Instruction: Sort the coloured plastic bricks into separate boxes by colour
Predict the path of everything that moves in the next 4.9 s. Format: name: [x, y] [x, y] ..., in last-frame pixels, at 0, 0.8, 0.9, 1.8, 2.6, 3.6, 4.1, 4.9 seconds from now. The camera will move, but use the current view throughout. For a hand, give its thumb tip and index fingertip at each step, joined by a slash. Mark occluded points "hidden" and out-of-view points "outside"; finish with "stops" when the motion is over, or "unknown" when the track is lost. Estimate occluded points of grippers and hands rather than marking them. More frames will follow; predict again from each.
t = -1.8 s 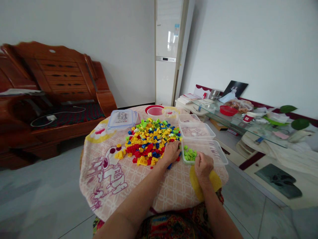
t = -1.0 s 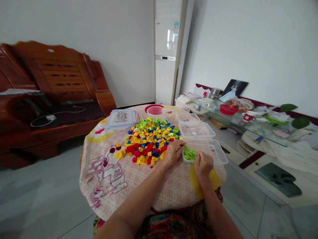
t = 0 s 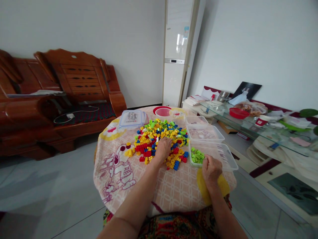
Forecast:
left hand: [170, 142]/[173, 142] [132, 141]/[131, 137] [136, 140]/[134, 136] [161, 139]/[163, 137] [147, 138]/[146, 133] [148, 137]/[150, 133] [149, 140]/[149, 137] [151, 140]/[151, 137]

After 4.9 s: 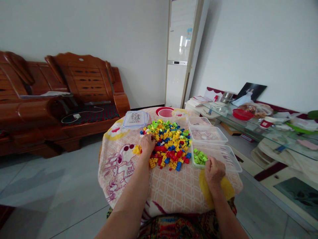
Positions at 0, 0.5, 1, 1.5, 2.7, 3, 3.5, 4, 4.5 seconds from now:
left hand: [154, 140]/[153, 137] [154, 140]/[155, 137] [154, 140]/[155, 138] [168, 140]/[170, 137] [154, 139]/[156, 137] [158, 142]/[159, 137] [172, 143]/[176, 138] [164, 145]/[166, 144] [168, 146]/[169, 143]

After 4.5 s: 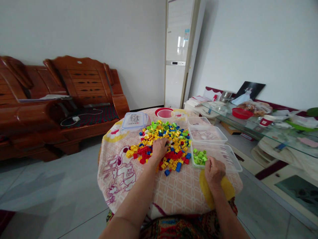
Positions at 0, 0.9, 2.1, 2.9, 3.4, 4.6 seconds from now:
left hand: [167, 147]/[169, 144] [189, 150]/[195, 144] [178, 141]/[182, 139] [162, 141]/[164, 138] [161, 141]/[163, 138] [154, 139]/[155, 136]
right hand: [209, 161]/[207, 158] [209, 160]/[207, 158] [209, 160]/[207, 158] [210, 162]/[206, 158] [206, 158]/[204, 151] [207, 161]/[204, 158]

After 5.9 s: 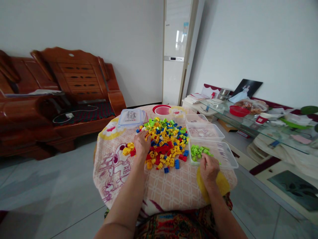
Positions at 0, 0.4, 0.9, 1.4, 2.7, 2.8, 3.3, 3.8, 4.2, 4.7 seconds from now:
small yellow brick: hidden hidden hidden hidden hidden [173, 137] [201, 137] [201, 137] [201, 137] [197, 128]
left hand: [149, 136]/[149, 132] [148, 139]/[148, 135] [148, 139]/[148, 136] [147, 139]/[148, 136] [173, 141]/[173, 139] [173, 141]/[174, 138] [187, 133]/[189, 126] [172, 141]/[175, 139] [172, 142]/[174, 141] [150, 130]/[151, 126]
right hand: [204, 158]/[201, 155] [204, 158]/[201, 155] [191, 161]/[193, 160] [200, 161]/[198, 163] [198, 159]/[199, 164] [198, 159]/[199, 164] [198, 159]/[199, 164] [198, 159]/[198, 164] [202, 149]/[201, 150] [194, 140]/[191, 138]

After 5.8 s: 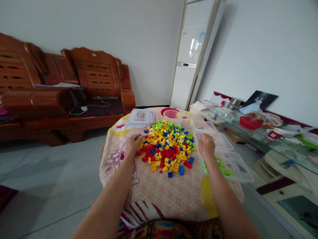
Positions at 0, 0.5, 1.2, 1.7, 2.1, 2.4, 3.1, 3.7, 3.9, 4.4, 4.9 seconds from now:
small yellow brick: hidden hidden hidden hidden hidden hidden hidden [189, 155] [190, 155] [200, 137] [207, 141]
right hand: [199, 140]/[196, 137] [181, 153]/[176, 146] [198, 139]/[196, 133] [185, 155]/[184, 152] [184, 155]/[183, 152] [187, 153]/[186, 149] [192, 153]/[188, 146] [188, 154]/[185, 150] [188, 155]/[184, 151] [200, 141]/[197, 137] [185, 150]/[184, 148]

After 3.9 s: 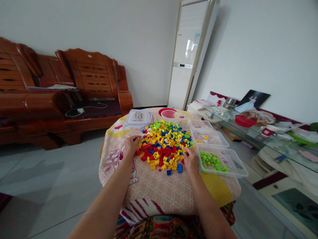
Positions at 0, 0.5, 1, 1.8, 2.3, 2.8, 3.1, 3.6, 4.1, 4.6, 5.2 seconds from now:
small yellow brick: [187, 153] [197, 136] [204, 139] stops
small yellow brick: hidden hidden hidden hidden hidden [188, 149] [196, 134] hidden hidden hidden hidden
right hand: [186, 153]/[182, 150] [197, 139]/[194, 135] [182, 148]/[182, 147] [187, 148]/[184, 148] [184, 150]/[182, 150] [187, 148]/[185, 146] [197, 140]/[196, 136] [182, 149]/[177, 143] [182, 150]/[180, 147] [191, 143]/[189, 142] [186, 150]/[182, 147]

